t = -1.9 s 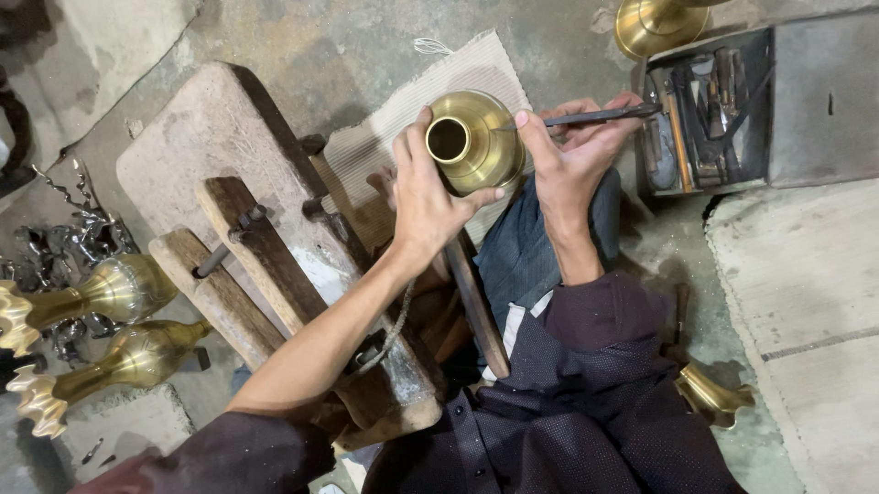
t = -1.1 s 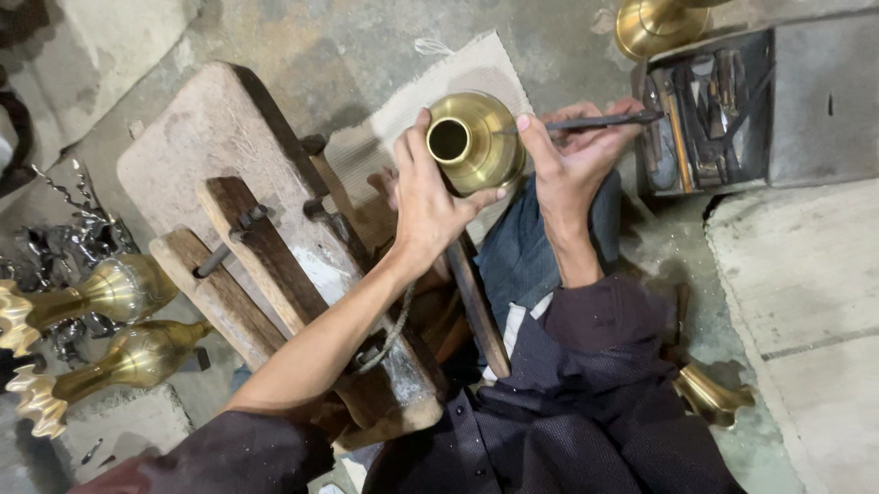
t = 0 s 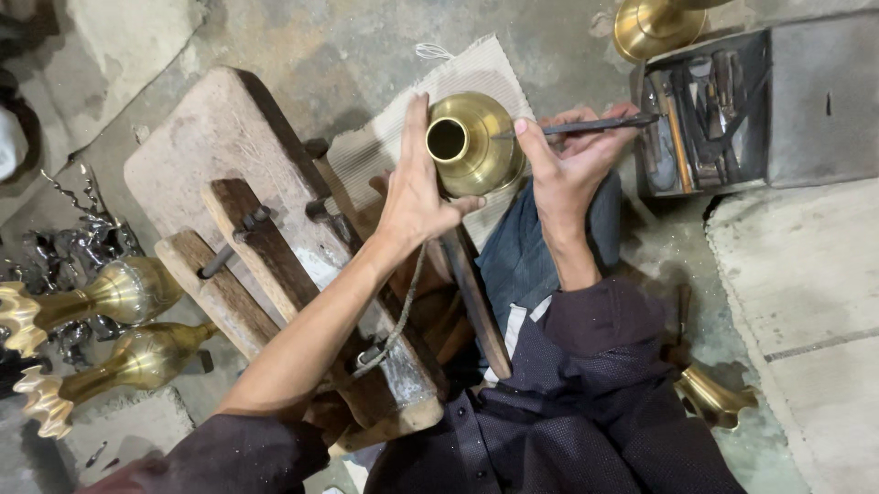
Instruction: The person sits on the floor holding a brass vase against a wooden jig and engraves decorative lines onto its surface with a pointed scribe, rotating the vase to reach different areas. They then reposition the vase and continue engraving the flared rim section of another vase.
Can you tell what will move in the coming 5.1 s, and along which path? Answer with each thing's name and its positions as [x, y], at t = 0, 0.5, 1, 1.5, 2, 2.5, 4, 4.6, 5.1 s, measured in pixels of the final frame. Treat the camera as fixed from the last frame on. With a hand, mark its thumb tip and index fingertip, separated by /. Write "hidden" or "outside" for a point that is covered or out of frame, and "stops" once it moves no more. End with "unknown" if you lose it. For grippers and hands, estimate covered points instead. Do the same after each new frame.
left hand: [488, 205]/[419, 95] [501, 196]/[417, 116] [490, 203]/[419, 100] [488, 204]/[422, 108] [484, 204]/[416, 98] [490, 203]/[430, 95] [497, 197]/[419, 129] [499, 196]/[418, 111] [486, 203]/[421, 100]
right hand: [526, 121]/[609, 94] [525, 128]/[610, 107] [527, 128]/[612, 107] [527, 125]/[621, 102] [527, 124]/[616, 103] [527, 122]/[610, 103] [522, 128]/[602, 113] [523, 125]/[598, 114] [523, 120]/[605, 103]

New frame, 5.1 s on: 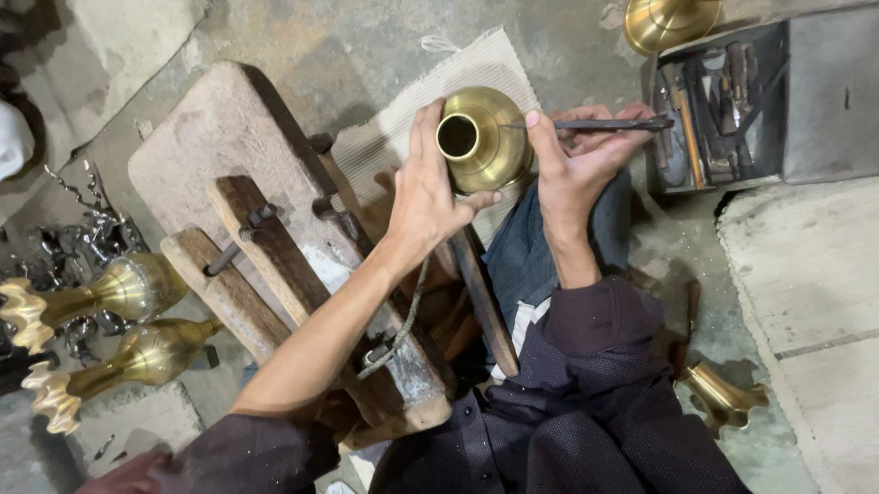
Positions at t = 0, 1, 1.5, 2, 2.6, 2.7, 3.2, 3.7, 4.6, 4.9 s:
left hand: [498, 199]/[433, 93] [492, 199]/[420, 97] [505, 192]/[421, 110] [496, 201]/[424, 99] [493, 199]/[420, 95] [494, 198]/[427, 88] [509, 190]/[420, 109] [493, 201]/[427, 97] [484, 198]/[432, 84] [487, 199]/[435, 86]
right hand: [537, 113]/[622, 95] [534, 118]/[621, 100] [537, 122]/[613, 112] [535, 121]/[614, 109] [534, 122]/[610, 112] [535, 123]/[612, 113] [538, 124]/[620, 114] [535, 124]/[614, 113] [538, 125]/[621, 112] [538, 117]/[627, 99]

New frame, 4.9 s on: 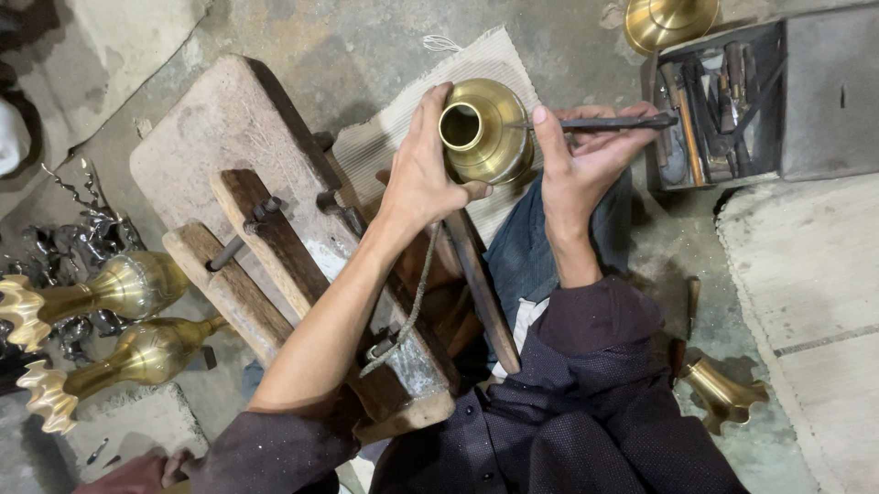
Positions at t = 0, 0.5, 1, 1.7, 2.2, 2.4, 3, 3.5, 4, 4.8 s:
dark metal divider scribe: [599, 123] [600, 114] [597, 126] [595, 144] [600, 116] [597, 95] [594, 77] [594, 80] [596, 100] [597, 114]
left hand: [492, 192]/[442, 79] [494, 199]/[455, 80] [500, 196]/[455, 82] [514, 184]/[438, 97] [510, 183]/[436, 98] [509, 185]/[440, 94] [503, 192]/[451, 95] [505, 192]/[453, 98] [510, 186]/[445, 97] [505, 188]/[428, 91]
right hand: [544, 111]/[633, 93] [541, 105]/[630, 85] [543, 112]/[622, 100] [541, 130]/[628, 118] [545, 106]/[640, 85] [543, 92]/[639, 58] [537, 87]/[621, 43] [536, 88]/[620, 44] [539, 97]/[625, 61] [536, 109]/[620, 82]

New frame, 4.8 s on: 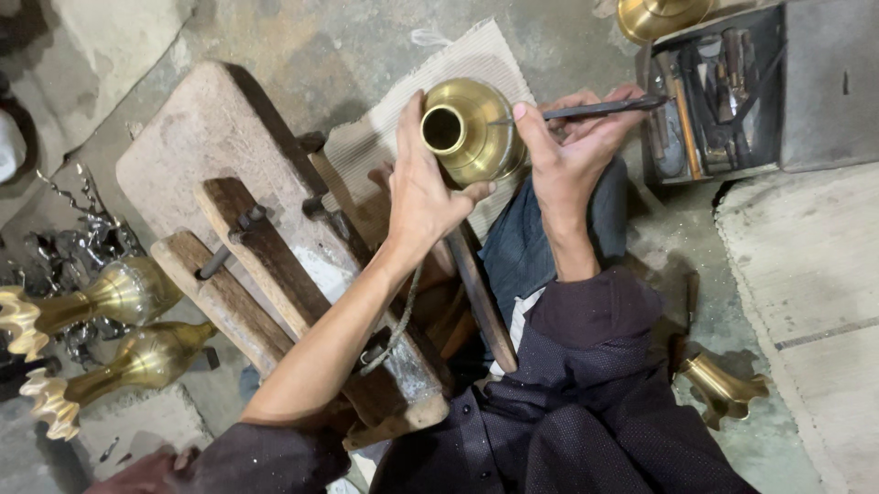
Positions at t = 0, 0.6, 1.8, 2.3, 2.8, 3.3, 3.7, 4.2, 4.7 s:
dark metal divider scribe: [588, 110] [589, 117] [586, 127] [587, 120] [587, 121] [585, 135] [583, 136] [583, 147] [584, 143]
left hand: [496, 188]/[413, 91] [503, 183]/[416, 97] [508, 181]/[412, 113] [494, 190]/[410, 94] [497, 188]/[416, 101] [508, 179]/[418, 121] [490, 194]/[414, 89] [507, 181]/[411, 109] [492, 190]/[405, 101]
right hand: [525, 106]/[611, 76] [530, 110]/[617, 85] [527, 114]/[614, 94] [528, 112]/[628, 85] [528, 112]/[620, 90] [527, 123]/[613, 105] [524, 122]/[607, 107] [530, 129]/[608, 119] [527, 126]/[604, 120]

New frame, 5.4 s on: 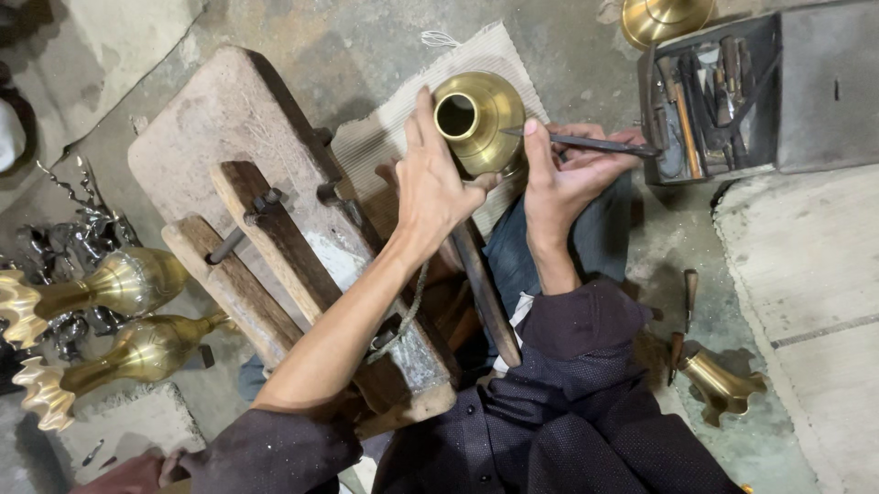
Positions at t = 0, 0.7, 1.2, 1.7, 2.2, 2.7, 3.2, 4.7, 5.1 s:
narrow-mouthed brass vase: [481, 122] [479, 121] [481, 120] [460, 109] [375, 136] [346, 240] [285, 307] [373, 360] [420, 427]
dark metal divider scribe: [588, 141] [591, 153] [625, 143] [639, 180] [632, 261] [604, 382] [592, 407] [617, 386] [610, 379]
left hand: [498, 179]/[421, 90] [522, 169]/[435, 113] [519, 158]/[425, 92] [451, 90]/[403, 78] [217, 131]/[235, 117] [209, 231]/[215, 177] [121, 354]/[128, 280] [301, 337]/[381, 246] [436, 450]/[488, 321]
right hand: [537, 122]/[612, 119] [536, 129]/[620, 125] [579, 124]/[675, 118] [604, 174]/[658, 151] [575, 298]/[637, 210] [542, 421]/[595, 282] [557, 480]/[572, 293] [575, 449]/[596, 288] [578, 435]/[590, 297]

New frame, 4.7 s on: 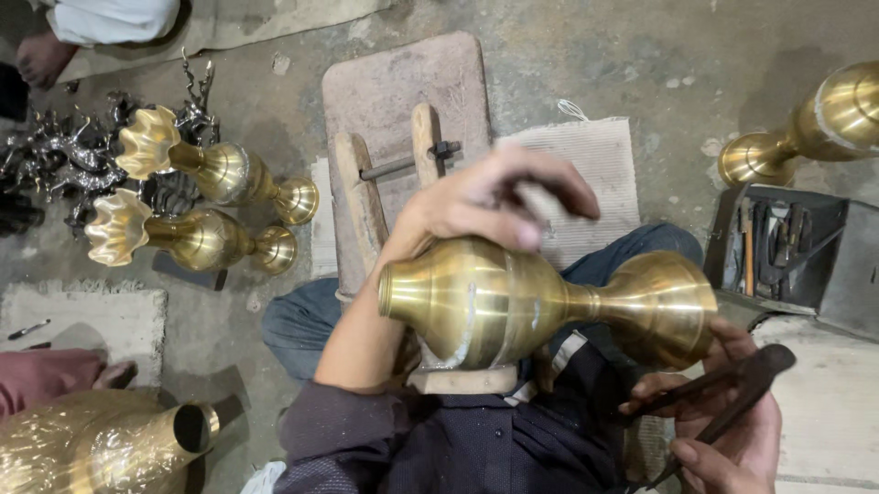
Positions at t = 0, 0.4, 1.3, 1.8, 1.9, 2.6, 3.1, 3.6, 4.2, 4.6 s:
narrow-mouthed brass vase: [515, 302] [506, 387] [551, 428] [617, 226] [622, 205] [647, 124] [605, 111] [579, 94] [548, 99] [564, 91]
dark metal divider scribe: [721, 398] [692, 404] [753, 369] [708, 368] [715, 366] [823, 309] outside outside outside [858, 83]
brass vase with flared ruffled rim: [841, 117] [841, 117] [841, 117] [841, 117] [841, 117] [841, 117] [841, 117] [859, 115] [744, 121] [697, 143]
left hand: [522, 240]/[579, 211] [519, 409]/[572, 331] [623, 403]/[601, 383] [663, 161]/[648, 174] [664, 142]/[654, 156] [607, 111]/[643, 103] [592, 101]/[620, 108] [564, 84]/[597, 85] [534, 117]/[585, 118] [642, 101]/[641, 133]
right hand: [673, 437]/[714, 321] [661, 436]/[680, 339] [764, 395]/[739, 330] [700, 389]/[730, 353] [695, 377]/[724, 340] [762, 308]/[810, 283] outside outside outside [785, 105]/[842, 68]

